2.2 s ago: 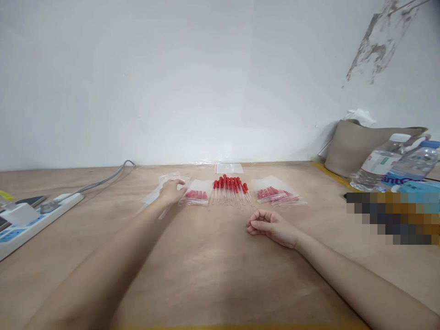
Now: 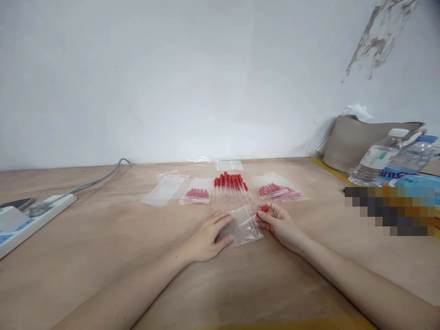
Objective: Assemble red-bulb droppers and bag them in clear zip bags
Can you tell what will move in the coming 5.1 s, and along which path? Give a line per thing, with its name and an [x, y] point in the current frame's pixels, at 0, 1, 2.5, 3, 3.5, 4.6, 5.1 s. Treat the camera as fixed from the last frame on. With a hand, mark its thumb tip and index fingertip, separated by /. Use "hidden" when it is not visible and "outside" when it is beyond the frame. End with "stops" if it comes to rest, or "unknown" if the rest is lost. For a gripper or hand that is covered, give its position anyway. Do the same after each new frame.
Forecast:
red-bulb dropper: [255, 215] [247, 225] [245, 230] stops
red-bulb dropper: [247, 192] [247, 192] [250, 191] [274, 201] [267, 208] [244, 228] [244, 228]
left hand: [232, 238]/[236, 217] [226, 239]/[233, 223] [226, 240]/[235, 228] [226, 240]/[235, 229] [227, 240]/[234, 225] [224, 233]/[221, 236] [225, 240]/[227, 232]
right hand: [258, 213]/[261, 209] [259, 220]/[260, 231] [249, 191]/[250, 192] [272, 199]/[279, 187] [268, 205]/[276, 198] [260, 203]/[258, 202] [243, 187]/[245, 186]

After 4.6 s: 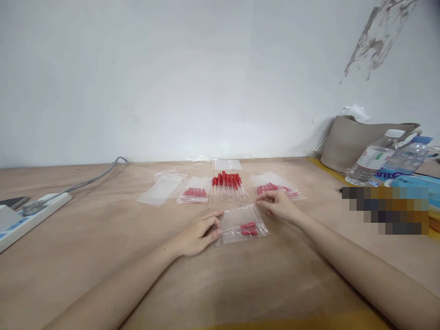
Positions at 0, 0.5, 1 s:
red-bulb dropper: hidden [245, 184] [269, 192]
left hand: [221, 233]/[218, 235] [222, 239]/[224, 232] [223, 240]/[229, 223]
right hand: [257, 202]/[256, 202] [241, 186]/[243, 185] [264, 192]/[270, 177]

